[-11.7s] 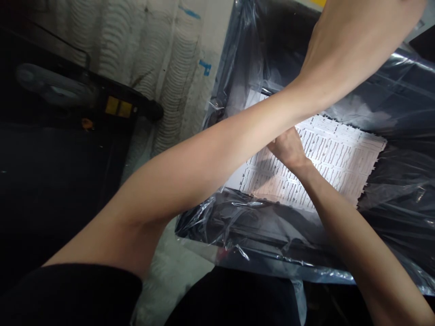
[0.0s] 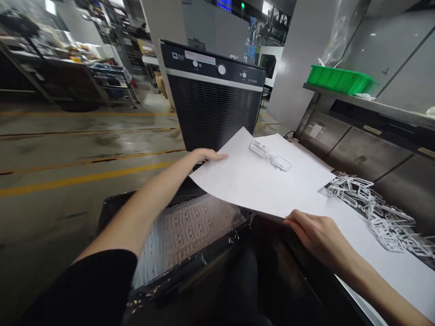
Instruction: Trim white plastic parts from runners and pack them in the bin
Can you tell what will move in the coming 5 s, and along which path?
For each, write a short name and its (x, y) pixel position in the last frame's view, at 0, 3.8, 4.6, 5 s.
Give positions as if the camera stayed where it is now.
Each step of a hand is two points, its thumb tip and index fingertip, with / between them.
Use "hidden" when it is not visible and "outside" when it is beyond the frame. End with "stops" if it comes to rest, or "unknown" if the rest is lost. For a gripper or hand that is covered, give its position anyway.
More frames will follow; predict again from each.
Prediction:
white paper sheet: (255, 179) (172, 233) (199, 222) (199, 224)
white plastic twin-frame molding with long sprue: (270, 156) (272, 147) stops
right hand: (289, 222)/(292, 230) (218, 201)/(223, 195) (228, 219)/(229, 208) (228, 218)/(230, 211)

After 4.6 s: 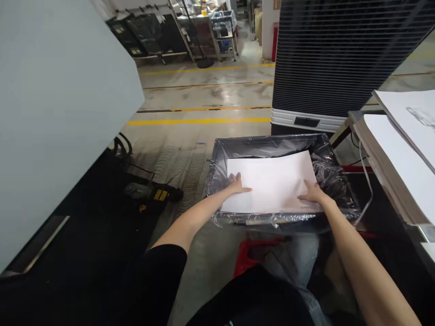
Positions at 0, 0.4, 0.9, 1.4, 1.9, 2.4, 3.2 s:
left hand: (248, 187)/(241, 176) (248, 174)/(238, 164) (272, 201)/(274, 186) (255, 175)/(249, 160) (249, 162)/(248, 161) (255, 175)/(250, 164) (253, 177)/(239, 168)
right hand: (299, 196)/(303, 185) (298, 194)/(300, 188) (293, 186)/(294, 172) (291, 197)/(290, 171) (287, 195)/(289, 167) (281, 184)/(290, 161) (282, 187)/(288, 165)

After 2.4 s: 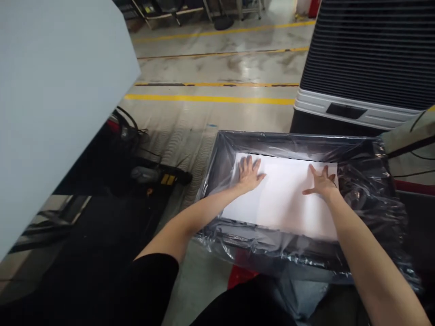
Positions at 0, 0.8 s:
left hand: (265, 177)/(261, 163) (263, 180)/(248, 166)

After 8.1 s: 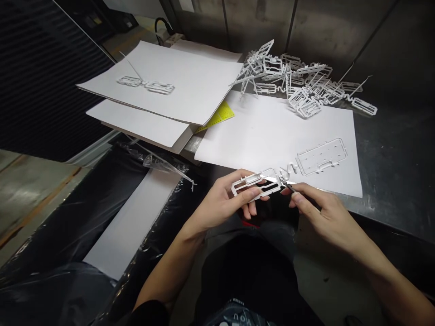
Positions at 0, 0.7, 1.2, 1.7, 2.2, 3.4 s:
beige-handled cutters: (291, 188) (305, 182) (311, 167) (325, 191) (371, 183) (315, 187)
white plastic runner with frame parts: (291, 169) (296, 173) (302, 164) (292, 180) (286, 173) (289, 176)
left hand: (264, 190)/(261, 184) (277, 187)/(280, 167) (259, 167)/(247, 141) unknown
right hand: (291, 193)/(279, 193) (303, 184)/(298, 194) (291, 176)/(303, 167) (307, 198)/(308, 191) (346, 184)/(337, 181) (316, 190)/(303, 201)

